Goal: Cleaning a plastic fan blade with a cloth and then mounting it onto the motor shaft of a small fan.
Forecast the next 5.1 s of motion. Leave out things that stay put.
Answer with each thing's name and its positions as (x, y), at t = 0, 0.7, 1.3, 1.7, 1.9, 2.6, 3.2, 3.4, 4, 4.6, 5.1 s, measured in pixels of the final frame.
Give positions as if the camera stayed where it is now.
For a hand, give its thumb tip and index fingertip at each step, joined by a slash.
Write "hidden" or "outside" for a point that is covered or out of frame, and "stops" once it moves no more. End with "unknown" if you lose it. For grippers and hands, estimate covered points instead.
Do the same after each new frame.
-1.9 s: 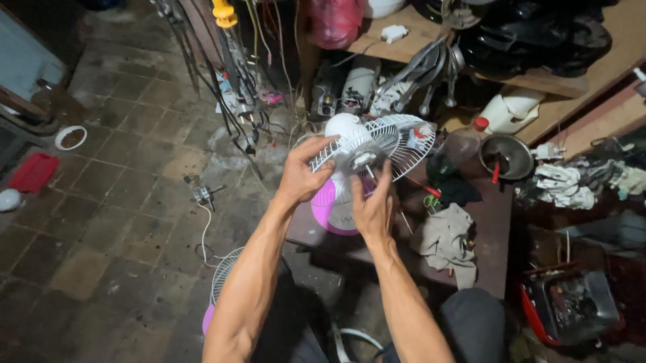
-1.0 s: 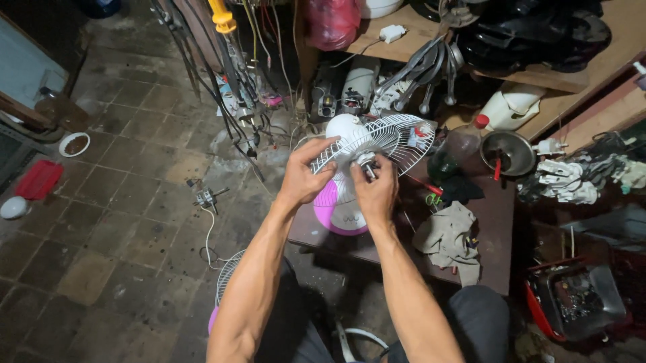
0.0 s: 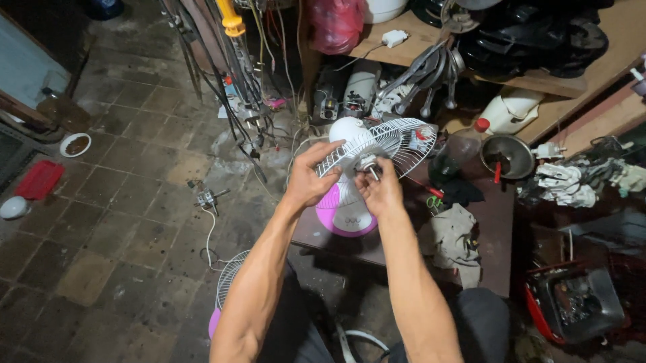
white and pink desk fan: (355, 165) (359, 164) (359, 164) (358, 160) (358, 160) (361, 161) (366, 157) stops
left hand: (341, 171)/(344, 144) (344, 170)/(347, 142) (345, 173)/(349, 140) (352, 173)/(355, 137) (351, 172)/(355, 139) (321, 113)/(343, 124) (358, 102)/(355, 124) (355, 105)/(354, 124) (354, 106)/(355, 124) (349, 118)/(356, 125) (349, 112)/(356, 122)
right hand: (381, 155)/(370, 167) (365, 165)/(390, 149) (369, 162)/(388, 156) (359, 171)/(382, 163) (360, 167)/(383, 163) (362, 174)/(388, 156) (366, 165)/(376, 162) (366, 162)/(370, 166) (365, 176)/(384, 163) (362, 172)/(370, 174) (357, 183)/(362, 180)

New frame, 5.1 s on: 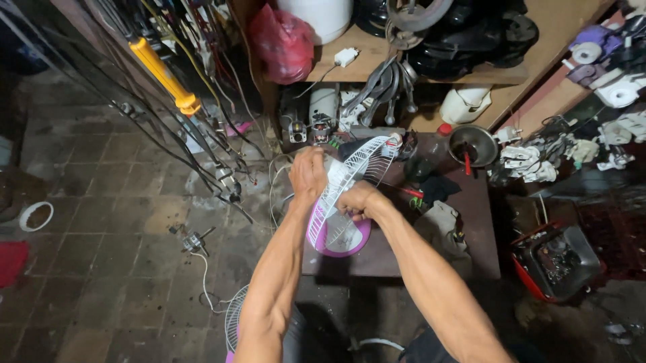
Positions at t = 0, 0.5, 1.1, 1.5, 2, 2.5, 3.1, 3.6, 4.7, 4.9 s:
left hand: (319, 152)/(327, 158) (322, 156)/(331, 161) (323, 156)/(333, 159) (322, 157)/(330, 159) (322, 158)/(330, 162) (270, 186)/(272, 175) (257, 277)/(256, 278) (260, 274)/(260, 277) stops
right hand: (342, 213)/(345, 208) (349, 197)/(354, 193) (350, 196)/(353, 199) (347, 197)/(353, 200) (345, 198)/(353, 198) (351, 210)/(360, 200) (360, 203)/(357, 205) (358, 205)/(361, 206) (360, 201)/(363, 203) (362, 201)/(356, 213)

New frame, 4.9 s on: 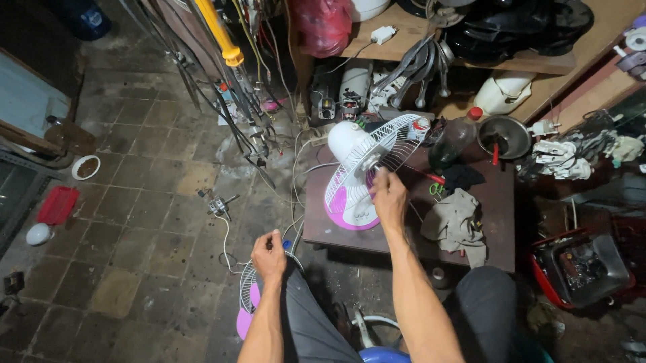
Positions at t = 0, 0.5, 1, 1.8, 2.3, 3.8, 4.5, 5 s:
light grey cloth rag: (457, 224) (457, 224) (457, 224) (457, 224) (457, 224) (447, 215) (380, 251) (348, 178)
left hand: (276, 232)/(277, 236) (275, 232)/(276, 235) (276, 232)/(276, 235) (276, 231)/(276, 235) (277, 231)/(276, 235) (331, 226)/(304, 203) (372, 238)/(379, 234) (331, 203)/(328, 173)
right hand: (380, 172)/(373, 183) (386, 169)/(373, 186) (378, 168)/(379, 172) (377, 172)/(376, 179) (387, 168)/(370, 189) (448, 219)/(469, 211) (402, 256)/(401, 247) (341, 182)/(350, 173)

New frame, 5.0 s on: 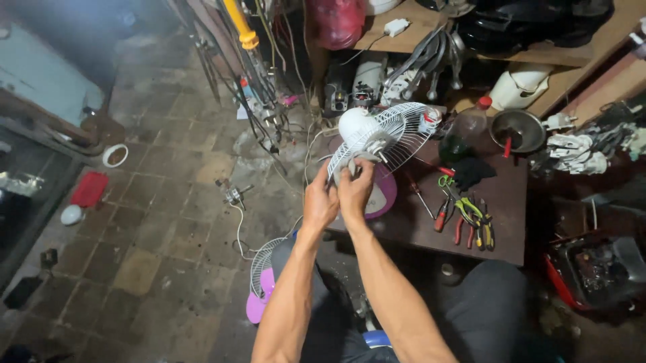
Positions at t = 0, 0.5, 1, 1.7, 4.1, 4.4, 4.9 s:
white and pink desk fan: (368, 150) (367, 151) (369, 152) (371, 149) (422, 170) stops
light grey cloth rag: (351, 166) (348, 178) (321, 221) (336, 154) hidden hidden hidden
pink three-blade fan propeller: (262, 297) (262, 297) (262, 297) (262, 297) (270, 350) (272, 356) outside
left hand: (333, 189)/(332, 161) (333, 189)/(329, 161) (300, 212)/(298, 207) (331, 135)/(335, 144) (285, 357)/(292, 355) unknown
right hand: (345, 171)/(354, 162) (342, 188)/(340, 175) (345, 216)/(345, 200) (327, 187)/(331, 193) unknown

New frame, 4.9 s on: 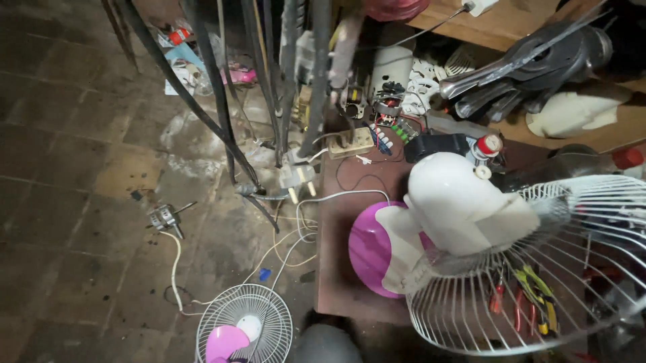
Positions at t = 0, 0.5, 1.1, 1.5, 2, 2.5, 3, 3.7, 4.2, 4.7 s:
light grey cloth rag: hidden (444, 357) (440, 277) (455, 255) (466, 239) (450, 202) (404, 229) (379, 214) (395, 210) (395, 216)
pink three-blade fan propeller: (249, 341) (250, 351) (362, 237) (401, 269) (385, 268) (419, 278) (394, 215) (394, 197) (383, 213) (384, 210)

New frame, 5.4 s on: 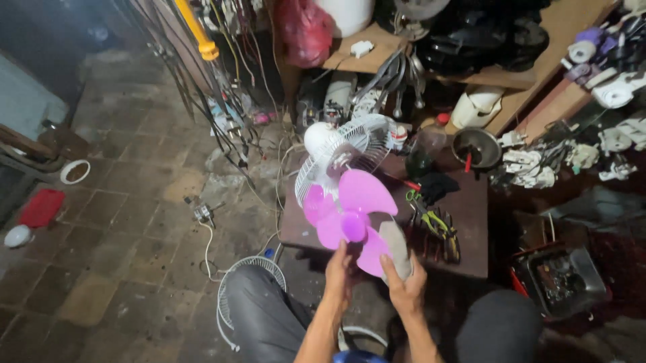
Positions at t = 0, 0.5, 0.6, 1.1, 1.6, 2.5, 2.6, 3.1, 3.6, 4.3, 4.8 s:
light grey cloth rag: (395, 249) (353, 275) (353, 269) (352, 275) (401, 261) (362, 279) (380, 285) (343, 281) (349, 280) (342, 287) (439, 245)
pink three-blade fan propeller: (352, 225) (340, 235) (344, 237) (341, 237) (337, 242) (334, 244) (326, 246) (340, 247) (345, 250) (334, 249) (320, 275)
left hand: (341, 245)/(358, 242) (327, 250)/(348, 241) (332, 251)/(353, 242) (338, 249)/(355, 238) (325, 253)/(355, 246) (351, 299)/(350, 272) (355, 278)/(343, 255) (372, 269)/(352, 244) (369, 278)/(363, 246) (329, 284)/(339, 252) (333, 293)/(340, 282)
right hand: (385, 261)/(390, 253) (351, 298)/(358, 277) (358, 278)/(365, 264) (341, 282)/(347, 277) (413, 245)/(408, 247) (372, 290)/(363, 281) (382, 280)/(375, 282) (342, 291)/(340, 283) (356, 291)/(346, 280) (348, 314)/(334, 299) (443, 237)/(447, 243)

